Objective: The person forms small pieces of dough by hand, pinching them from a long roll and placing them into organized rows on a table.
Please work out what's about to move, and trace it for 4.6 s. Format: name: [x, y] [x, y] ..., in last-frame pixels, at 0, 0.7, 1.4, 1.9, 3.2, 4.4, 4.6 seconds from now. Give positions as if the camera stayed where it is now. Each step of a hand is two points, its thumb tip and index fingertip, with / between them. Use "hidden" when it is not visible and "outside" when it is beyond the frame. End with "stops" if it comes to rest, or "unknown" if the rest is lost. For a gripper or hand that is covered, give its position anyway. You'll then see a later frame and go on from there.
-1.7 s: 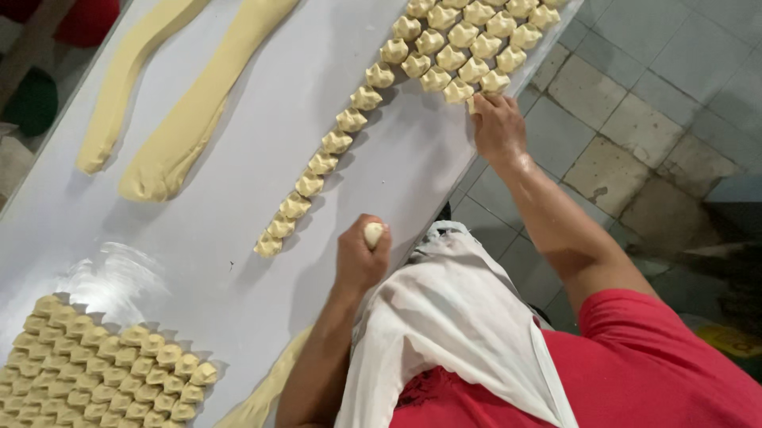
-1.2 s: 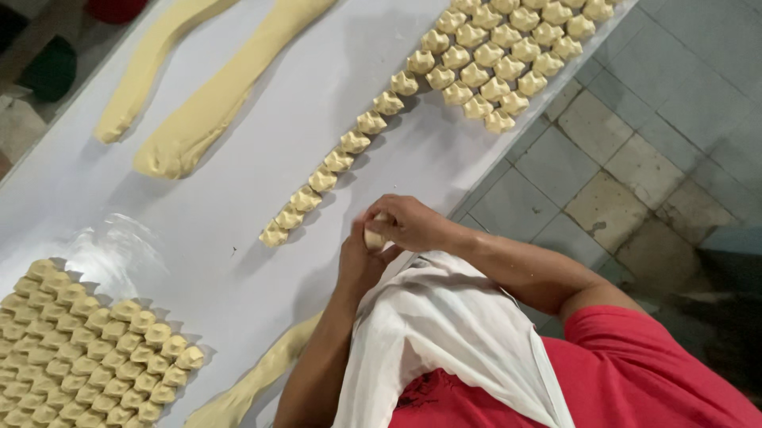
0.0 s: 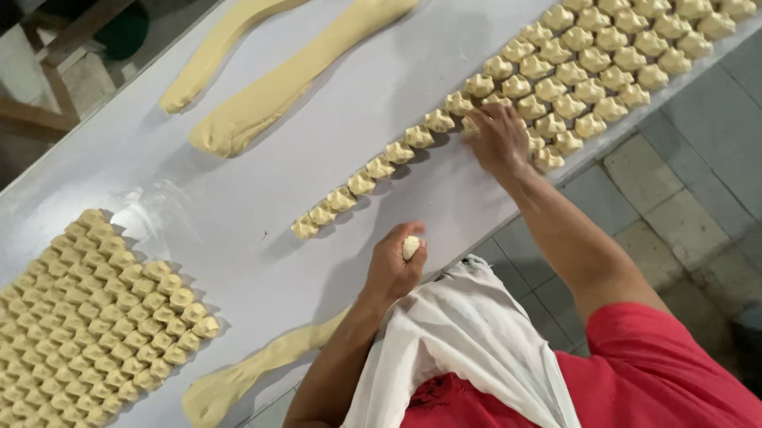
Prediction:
long dough roll: [274, 354] [301, 327] [290, 346] [323, 332] [324, 338] [305, 355] [310, 350]
small dough piece: [472, 126] [498, 113] [541, 94] stops
small dough piece: hidden hidden [509, 127] [556, 110] stops
small dough piece: hidden hidden hidden [428, 233] [577, 126] stops
left hand: [424, 244]/[417, 225] [428, 234]/[406, 210] [428, 230]/[424, 233] [438, 246]/[416, 215] [446, 246]/[409, 196] [419, 235]/[413, 239] [434, 250]/[423, 229]
right hand: [461, 144]/[468, 116] [399, 220]/[399, 212] [500, 139]/[505, 124] [415, 223]/[412, 214] [460, 203]/[464, 179] [549, 169]/[557, 153] [531, 173]/[543, 152]

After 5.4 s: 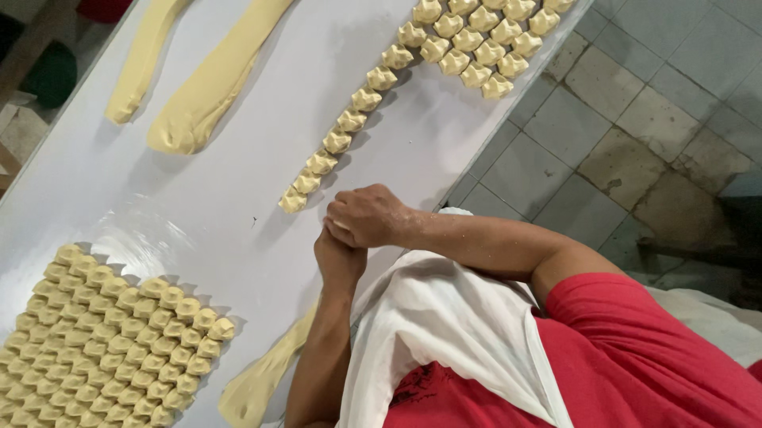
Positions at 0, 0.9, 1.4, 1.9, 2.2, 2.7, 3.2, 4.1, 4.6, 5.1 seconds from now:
long dough roll: [276, 360] [275, 353] [274, 365] [267, 367] [339, 252] [350, 241] [292, 380] [279, 393] [266, 403] [305, 291]
small dough piece: hidden hidden hidden [422, 102] [422, 88] [451, 72] stops
small dough piece: hidden hidden hidden hidden hidden hidden [375, 232] [471, 89] stops
small dough piece: hidden hidden hidden hidden hidden hidden hidden hidden [324, 280] [469, 119]
left hand: [360, 227]/[350, 225] [377, 245]/[329, 210] [347, 248]/[325, 241] [344, 245]/[344, 247] [353, 244]/[335, 226] [369, 245]/[353, 237] [392, 250]/[385, 244] [373, 285]/[331, 253] [347, 279]/[332, 269] [323, 278]/[323, 280]
right hand: [330, 219]/[342, 215] [366, 230]/[360, 214] [311, 252]/[320, 242] [406, 135]/[416, 107] [416, 112]/[418, 90] [346, 234]/[343, 219] [365, 221]/[378, 219] [345, 288]/[341, 273] [312, 281]/[322, 274] [453, 137]/[465, 117]

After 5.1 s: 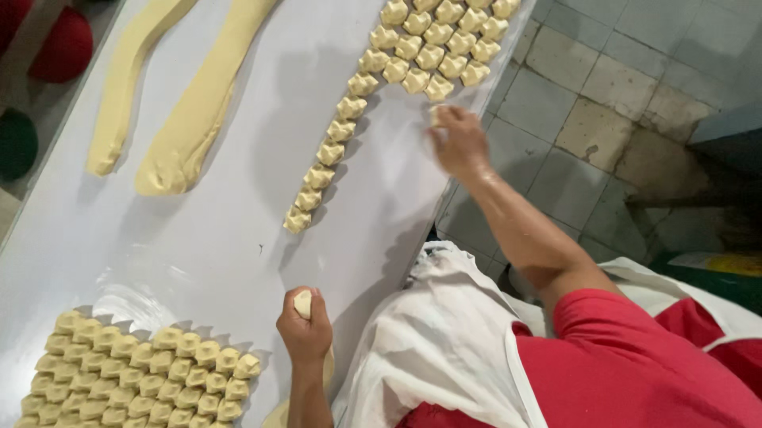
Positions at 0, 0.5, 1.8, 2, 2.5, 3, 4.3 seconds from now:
long dough roll: [304, 306] [340, 306] [284, 394] [334, 319] [319, 350] [343, 273] [331, 303]
small dough piece: [438, 115] [452, 95] stops
left hand: [319, 290]/[320, 292] [353, 299]/[295, 275] [364, 273]/[331, 244] [338, 322]/[310, 309] [318, 370]/[298, 368] [353, 334]/[293, 323] [320, 382]/[286, 373]
right hand: [425, 135]/[434, 114] [364, 256]/[356, 234] [380, 103]/[374, 86] [378, 117]/[372, 98] [362, 304]/[342, 289] [371, 285]/[342, 249] [338, 328]/[310, 315]

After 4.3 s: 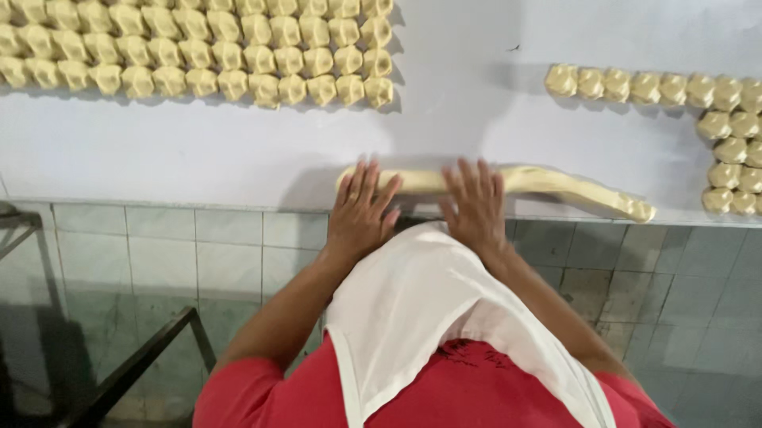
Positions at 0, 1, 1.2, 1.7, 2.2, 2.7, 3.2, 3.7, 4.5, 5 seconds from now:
long dough roll: [500, 181] [488, 192] [500, 184] [504, 185] [502, 191] [495, 198] [510, 202] [526, 207] [603, 200] [645, 196]
small dough piece: hidden hidden hidden [633, 170] [684, 145] [736, 147] stops
left hand: [402, 204]/[400, 166] [611, 228]/[628, 186] [612, 205]/[617, 184] [621, 185]/[623, 172] [636, 181]/[621, 179] [627, 215]/[639, 179] [650, 197]/[647, 189] [659, 212]/[658, 204] [624, 196]/[622, 180] [649, 197]/[637, 193]
right hand: [443, 192]/[450, 158] [628, 224]/[644, 202] [657, 200]/[672, 179] [648, 161]/[645, 170] [683, 156]/[700, 143] [670, 183]/[658, 172] [697, 169]/[693, 180] [716, 180]/[736, 168] [667, 175]/[663, 182] [706, 204]/[723, 199]

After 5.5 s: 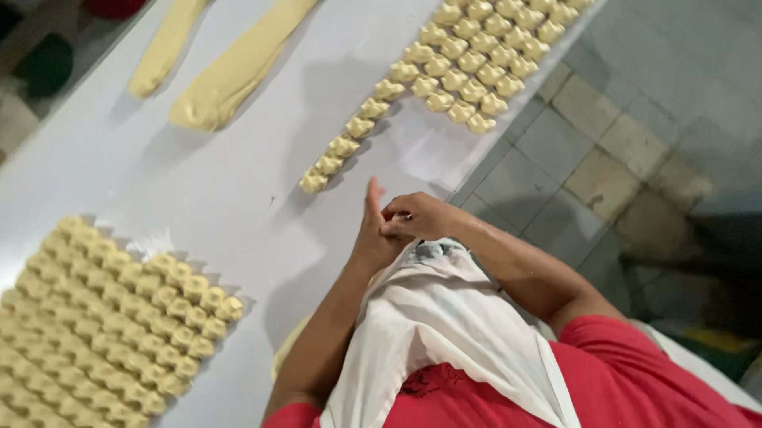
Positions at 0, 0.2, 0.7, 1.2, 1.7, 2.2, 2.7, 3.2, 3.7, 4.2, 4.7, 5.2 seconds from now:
long dough roll: [289, 347] [303, 326] [294, 349] [278, 353] [289, 333] [271, 332] [274, 341] [331, 271] [382, 209] [361, 222] [344, 264] [385, 212]
small dough piece: hidden hidden [397, 190] [407, 114] [408, 94] stops
small dough piece: hidden hidden hidden hidden [372, 226] [414, 126] [427, 110] stops
small dough piece: hidden hidden hidden hidden hidden hidden hidden [370, 193] [444, 118] stops
small dough piece: hidden hidden hidden hidden hidden hidden hidden hidden hidden hidden [427, 152] [458, 137]
left hand: [416, 229]/[375, 184] [410, 231]/[391, 211] [401, 215]/[396, 207] [390, 231]/[376, 215] [383, 231]/[366, 219] [381, 220]/[378, 217] [371, 244]/[345, 218] [383, 209]/[371, 206] [391, 208]/[387, 203] [381, 229]/[362, 219] [415, 222]/[415, 220] [401, 214]/[368, 173]
right hand: [391, 225]/[385, 214] [391, 200]/[387, 193] [379, 183]/[388, 184] [400, 133]/[400, 115] [359, 222]/[362, 210] [394, 141]/[408, 122] [351, 239]/[347, 229] [361, 187]/[369, 188] [440, 130]/[440, 115] [357, 211]/[359, 200] [406, 156]/[424, 147] [399, 190]/[396, 174]

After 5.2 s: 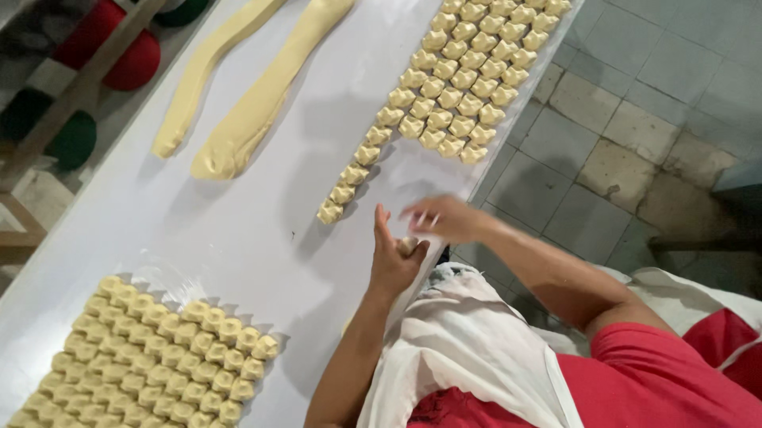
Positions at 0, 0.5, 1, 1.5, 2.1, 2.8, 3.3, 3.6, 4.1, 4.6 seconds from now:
long dough roll: [406, 246] [391, 265] [376, 283] [382, 264] [411, 244] [384, 280] [384, 288] [406, 281] [390, 272] hidden
small dough piece: hidden [364, 248] [388, 149] [391, 153] [398, 160] stops
small dough piece: hidden hidden hidden hidden [412, 199] [415, 176] stops
left hand: [423, 245]/[383, 209] [391, 245]/[375, 232] [390, 249]/[385, 251] [417, 247]/[394, 229] [416, 243]/[412, 236] [395, 278]/[389, 262] [398, 291]/[385, 261] [418, 283]/[380, 236] [408, 287]/[385, 268] [420, 255]/[412, 248]
right hand: [417, 220]/[411, 204] [364, 239]/[369, 232] [390, 171]/[392, 151] [395, 229]/[395, 226] [392, 200]/[406, 192] [479, 214]/[480, 215] [490, 262]/[497, 267] [485, 250]/[497, 252] [393, 267]/[385, 251] [397, 240]/[407, 240]

